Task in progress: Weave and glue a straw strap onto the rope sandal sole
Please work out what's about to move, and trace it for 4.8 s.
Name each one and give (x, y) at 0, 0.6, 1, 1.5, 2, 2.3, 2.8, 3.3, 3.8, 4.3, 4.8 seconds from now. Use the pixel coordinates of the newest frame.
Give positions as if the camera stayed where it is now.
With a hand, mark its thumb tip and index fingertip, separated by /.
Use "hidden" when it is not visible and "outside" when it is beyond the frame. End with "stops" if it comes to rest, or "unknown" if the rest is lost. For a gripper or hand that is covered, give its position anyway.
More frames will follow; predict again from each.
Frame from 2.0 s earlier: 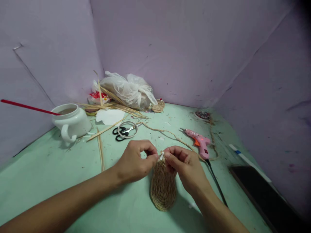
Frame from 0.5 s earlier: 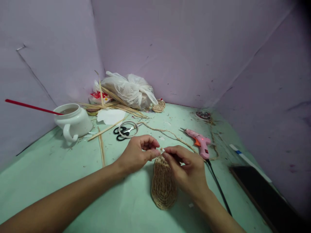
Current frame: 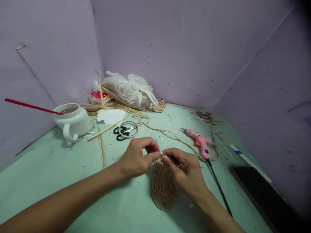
short twisted straw strap: (161, 157) (159, 156) (158, 160) (160, 154) (158, 156) (159, 157) (160, 163) (158, 163) (157, 163) (158, 160) (159, 161)
left hand: (159, 154)/(159, 153) (150, 144)/(159, 144) (159, 153)/(152, 163) (160, 153)/(159, 155) (158, 154)/(157, 157) (160, 154)/(158, 158) (158, 155)/(160, 159) (158, 156)/(159, 162) (157, 157)/(158, 162) (155, 157)/(157, 162) (158, 157)/(160, 162)
right hand: (163, 157)/(159, 158) (161, 155)/(159, 162) (161, 158)/(157, 161) (162, 154)/(157, 154) (157, 156)/(155, 154) (161, 154)/(157, 156) (160, 156)/(154, 154) (162, 157)/(152, 158) (161, 160)/(151, 160) (160, 159)/(151, 158) (162, 158)/(154, 159)

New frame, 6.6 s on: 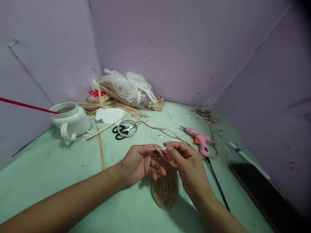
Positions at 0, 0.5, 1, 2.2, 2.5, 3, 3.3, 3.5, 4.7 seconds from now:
short twisted straw strap: (165, 157) (169, 167) (167, 165) (161, 158) (159, 161) (159, 158) (161, 159) (161, 159) (156, 160)
left hand: (156, 150)/(165, 153) (168, 164)/(168, 173) (162, 154)/(162, 160) (162, 156)/(159, 157) (154, 144)/(152, 148) (161, 152)/(158, 161) (165, 160)/(159, 161) (164, 158)/(157, 163) (158, 149)/(146, 161)
right hand: (167, 145)/(166, 146) (172, 141)/(171, 144) (198, 148)/(197, 151) (160, 153)/(165, 164) (159, 159)/(163, 168) (160, 153)/(162, 162) (158, 158)/(162, 168) (156, 163)/(161, 173) (158, 160)/(157, 165)

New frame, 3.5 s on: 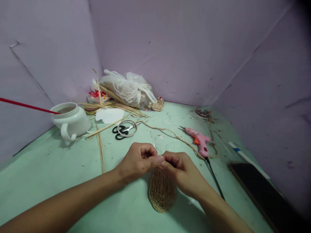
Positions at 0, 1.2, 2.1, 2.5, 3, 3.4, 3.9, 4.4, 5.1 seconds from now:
woven rope sandal sole: (162, 184) (162, 184) (162, 184) (162, 184) (170, 180) (170, 180) (173, 178) (171, 190) (171, 190)
short twisted straw strap: (161, 159) (155, 160) (164, 161) (168, 162) (170, 157) (168, 156) (169, 156) (167, 158) (168, 172)
left hand: (163, 158)/(157, 163) (157, 148)/(146, 161) (155, 145)/(145, 159) (156, 147)/(149, 159) (162, 153)/(152, 164) (158, 152)/(157, 158) (160, 159)/(156, 159) (153, 158)/(157, 153) (147, 154)/(152, 152)
right hand: (156, 163)/(161, 172) (158, 159)/(156, 165) (170, 157)/(164, 154) (180, 170)/(175, 167) (179, 159)/(180, 153) (175, 158)/(174, 154) (176, 159)/(175, 150) (181, 162)/(183, 158) (182, 177)/(182, 171)

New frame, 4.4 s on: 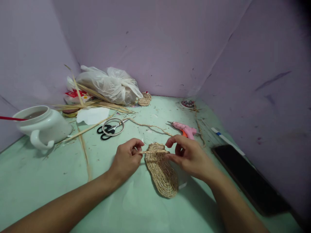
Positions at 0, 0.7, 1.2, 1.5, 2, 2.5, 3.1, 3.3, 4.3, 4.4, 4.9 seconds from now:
short twisted straw strap: (154, 152) (156, 165) (152, 161) (152, 163) (153, 159) (152, 158) (155, 158) (156, 158) (156, 153) (158, 147) (163, 152)
left hand: (140, 154)/(144, 149) (132, 151)/(138, 148) (142, 164)/(147, 169) (145, 165)/(153, 171) (150, 160)/(147, 169) (147, 161)/(145, 166) (145, 159)/(144, 165) (145, 159)/(144, 164) (134, 139)/(132, 144) (120, 132)/(121, 134) (106, 128)/(108, 132)
right hand: (167, 154)/(169, 149) (169, 167)/(169, 162) (160, 164)/(159, 164) (158, 164)/(154, 162) (157, 160)/(156, 160) (156, 161)/(155, 160) (189, 133)/(194, 138) (185, 136)/(192, 141) (158, 154)/(157, 155) (160, 151)/(159, 150) (163, 145)/(160, 146)

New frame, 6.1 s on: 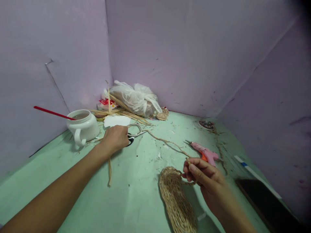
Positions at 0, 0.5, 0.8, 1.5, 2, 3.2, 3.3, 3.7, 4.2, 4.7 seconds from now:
short twisted straw strap: (188, 176) (185, 168) (185, 168) (188, 169) (182, 171) (175, 169) (175, 169) (174, 167) (173, 173) (173, 172)
black-handled scissors: (131, 137) (130, 140) (133, 145) (159, 157) (172, 175) (141, 134) (144, 137) (123, 134) stops
left hand: (125, 136)/(125, 135) (124, 142)/(125, 144) (124, 150)/(130, 147) (169, 169)/(165, 165) (164, 191)/(170, 182) (143, 145)/(143, 146) (143, 145)/(143, 148) (121, 133)/(123, 138) (168, 172)/(172, 178) (166, 169)/(164, 174)
right hand: (188, 164)/(185, 166) (186, 166)/(182, 164) (186, 167)/(182, 164) (187, 162)/(179, 159) (183, 168)/(178, 169) (178, 168)/(174, 171) (178, 169)/(173, 169) (179, 172)/(170, 165) (176, 175)/(168, 172) (182, 172)/(181, 171)

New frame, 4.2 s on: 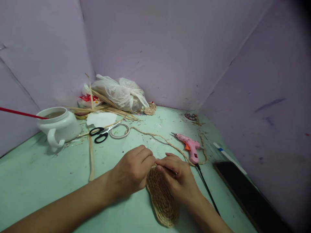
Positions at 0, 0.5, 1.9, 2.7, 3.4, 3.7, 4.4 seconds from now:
woven rope sandal sole: (161, 195) (161, 195) (161, 195) (157, 193) (154, 190) stops
left hand: (150, 164)/(155, 169) (149, 162)/(147, 166) (150, 171)/(149, 176) (149, 166)/(148, 167) (146, 163)/(147, 165) stops
right hand: (158, 166)/(151, 165) (165, 163)/(163, 162) (169, 169)/(167, 165) (161, 178)/(163, 172) (162, 177)/(161, 171) (162, 176)/(160, 166) (164, 177)/(160, 165)

